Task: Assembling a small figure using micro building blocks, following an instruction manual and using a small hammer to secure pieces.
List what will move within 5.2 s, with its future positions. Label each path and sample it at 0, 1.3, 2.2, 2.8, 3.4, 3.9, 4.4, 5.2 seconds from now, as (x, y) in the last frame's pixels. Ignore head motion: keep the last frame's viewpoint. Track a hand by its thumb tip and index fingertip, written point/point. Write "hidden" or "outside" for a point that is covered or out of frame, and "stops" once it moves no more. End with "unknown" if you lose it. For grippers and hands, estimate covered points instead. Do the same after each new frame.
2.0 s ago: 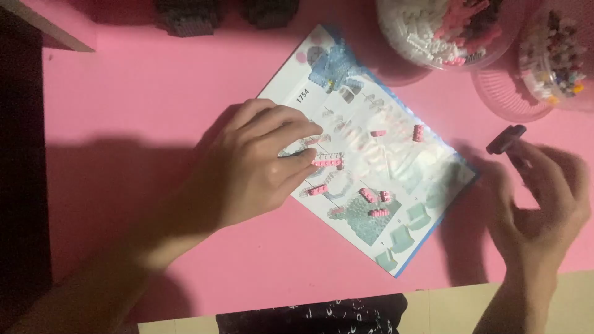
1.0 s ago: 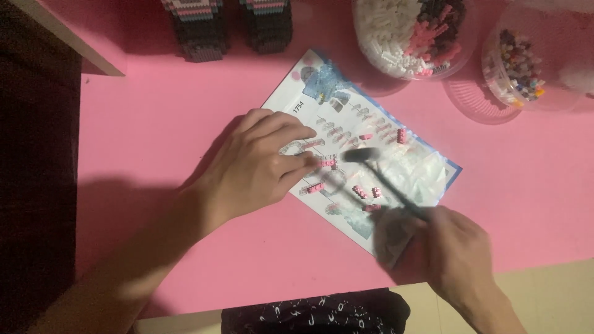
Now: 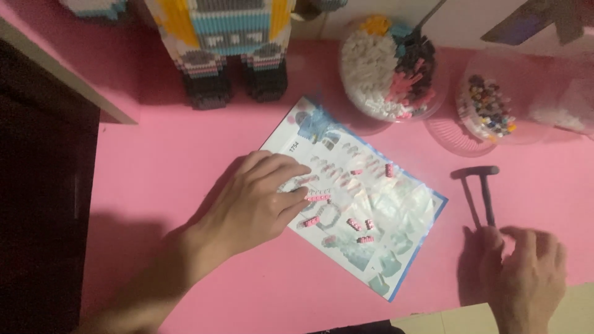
small black hammer: (487, 204) (465, 217) stops
pink and white block assembly: (317, 196) (317, 194) (312, 179) (308, 169) (309, 178) (306, 176) stops
left hand: (308, 194)/(300, 199) (312, 198)/(300, 195) (302, 183)/(294, 181) (298, 173)/(293, 174) (294, 183)/(301, 171) (299, 177)/(299, 176) (299, 181)/(301, 166) (297, 178)/(286, 186)
right hand: (495, 231)/(508, 232) (382, 53)/(387, 38) (342, 201)/(340, 187) (346, 204)/(339, 185) (335, 204)/(330, 188) (333, 202)/(328, 186) (330, 204)/(332, 190) (331, 209)/(327, 185)

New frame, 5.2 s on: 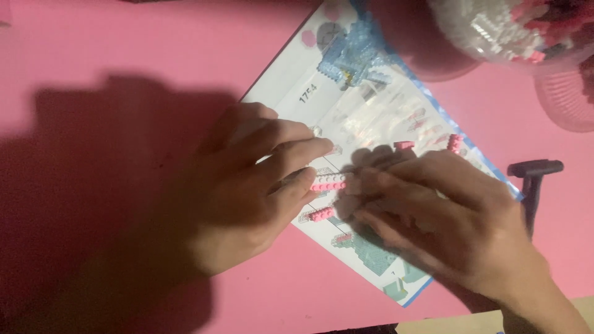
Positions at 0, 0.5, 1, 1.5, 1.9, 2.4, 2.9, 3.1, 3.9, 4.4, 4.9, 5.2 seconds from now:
small black hammer: (529, 215) (533, 220) (411, 215) (421, 206) (585, 214) (557, 215) outside stops
pink and white block assembly: (329, 183) (335, 191) (341, 194) (340, 197) (319, 167) (336, 167) (341, 151) (341, 151) (364, 176) (361, 175) (360, 168) (372, 170)
small white block: (361, 192) (362, 193) hidden hidden hidden (363, 168) hidden hidden hidden hidden hidden hidden
left hand: (317, 169)/(297, 182) (318, 193)/(314, 184) (322, 196)/(320, 189) (324, 192)/(318, 190) (303, 163)/(304, 156) (312, 184)/(314, 155) (311, 189)/(319, 116) (315, 188)/(309, 138) (308, 138)/(296, 170) (314, 120)/(318, 144) (318, 126)/(336, 131) (312, 122)/(332, 129)
right hand: (364, 220)/(364, 182) (533, 254)/(546, 259) (450, 268)/(439, 248) (442, 261)/(437, 254) (582, 266)/(536, 252) (560, 246)/(553, 241) (489, 196)/(514, 208) (372, 165)/(378, 116) (394, 191)/(405, 176) (435, 154)/(418, 142) (399, 154)/(360, 150) (453, 118)/(420, 138)

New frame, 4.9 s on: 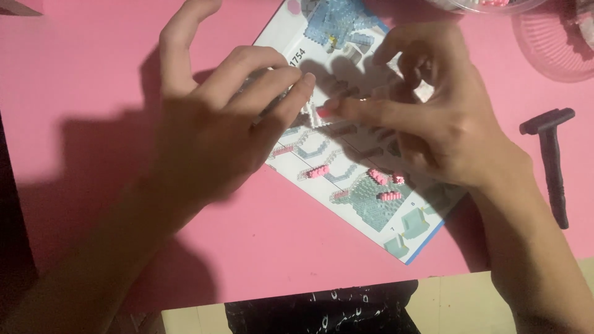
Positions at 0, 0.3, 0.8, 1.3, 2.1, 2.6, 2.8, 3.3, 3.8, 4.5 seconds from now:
pink and white block assembly: (336, 111) (344, 107) (336, 106) (332, 98) stops
left hand: (292, 70)/(307, 72) (285, 66)/(303, 70) (279, 60)/(298, 73) (284, 49)/(296, 67) (286, 56)/(295, 72) (283, 53)/(295, 68) (279, 58)/(295, 71) (271, 47)/(287, 70) (271, 49)/(290, 70) (278, 47)/(293, 74)
right hand: (374, 100)/(338, 99) (419, 58)/(393, 85) (462, 73)/(397, 60) (447, 75)/(391, 72) (462, 66)/(394, 76) (438, 71)/(377, 85) (447, 88)/(383, 98) (407, 104)/(352, 118) (362, 150)/(346, 124) (345, 139)/(338, 103)

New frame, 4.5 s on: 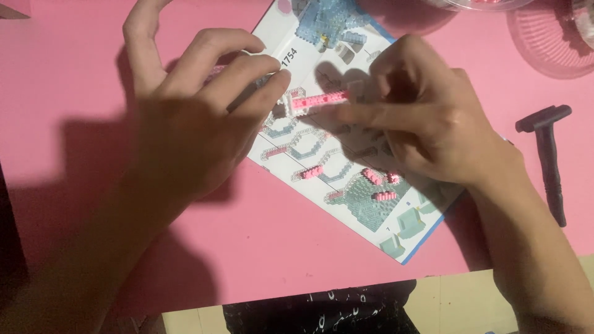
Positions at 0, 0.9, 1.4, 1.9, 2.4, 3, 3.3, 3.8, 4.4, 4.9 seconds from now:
pink and white block assembly: (320, 100) (344, 87) (333, 98) (346, 92) (331, 102) stops
left hand: (267, 47)/(283, 74) (304, 107)/(275, 91) (267, 79)/(247, 86) outside/(125, 2) (298, 223)/(253, 124) (294, 216)/(260, 133) (290, 216)/(260, 135) (287, 218)/(259, 144) (301, 214)/(252, 131) (334, 184)/(306, 175)
right hand: (338, 139)/(329, 103) (380, 84)/(381, 68) (372, 98)/(362, 80) (367, 131)/(362, 70) (359, 137)/(360, 98) (414, 178)/(407, 162) (393, 229)/(409, 221) (408, 232)/(415, 208) (360, 252)/(387, 188) (369, 208)/(378, 170)

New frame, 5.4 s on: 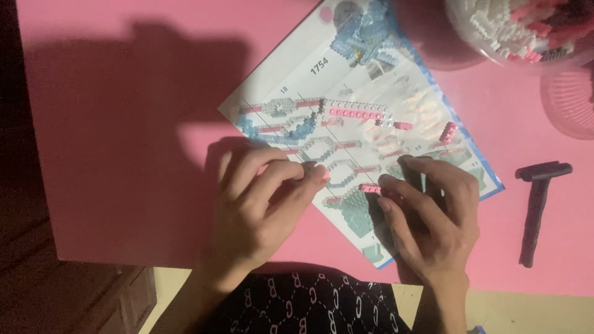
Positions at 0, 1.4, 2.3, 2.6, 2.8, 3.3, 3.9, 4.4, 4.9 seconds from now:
pink micro block: hidden (384, 199) (370, 203) (368, 204) (366, 217) (358, 219) (349, 222) (351, 219) (353, 212)
pink micro block: (447, 132) (447, 132) (447, 132) (447, 132) (447, 132) (447, 132) (447, 142) (366, 209) (370, 205)
left hand: (325, 163)/(322, 173) (333, 169)/(327, 176) (334, 202)/(325, 194) (356, 215)/(368, 207) (351, 220)/(361, 215) (338, 233)/(352, 225) (337, 221)/(345, 214) (352, 220)/(346, 211) (331, 215)/(348, 209)
right hand: (386, 195)/(387, 182) (380, 205)/(393, 197) (376, 219)/(399, 198) (373, 223)/(382, 204) (375, 227)/(380, 214) (370, 243)/(346, 214) (440, 146)/(453, 138) (375, 220)/(367, 204) (382, 218)/(386, 213)

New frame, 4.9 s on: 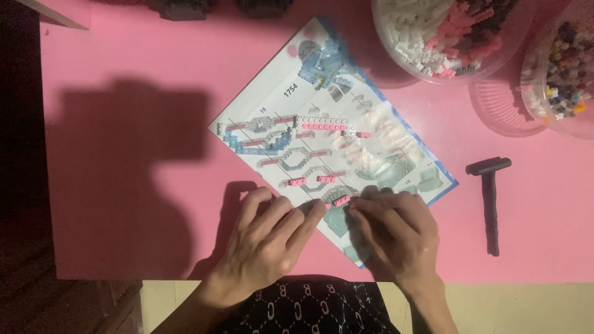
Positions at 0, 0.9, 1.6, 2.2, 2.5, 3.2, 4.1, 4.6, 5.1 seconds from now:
small flat pink block: (364, 135) (364, 135) (364, 135) (364, 135) (363, 131) (366, 132) (344, 188) (341, 189) (340, 171)
left hand: (306, 207)/(321, 202) (313, 202)/(314, 204) (302, 183)/(296, 178) (277, 155)/(253, 114) (282, 147)/(256, 117) (276, 144)/(259, 138) (274, 143)/(258, 137) (273, 145)/(256, 137) (274, 144)/(252, 135)
right hand: (352, 209)/(354, 205) (342, 206)/(347, 187) (330, 178)/(325, 167) (369, 156)/(373, 147) (371, 148)/(373, 137) (384, 141)/(385, 137) (341, 193)/(351, 186) (344, 196)/(348, 189) (342, 184)/(348, 166)

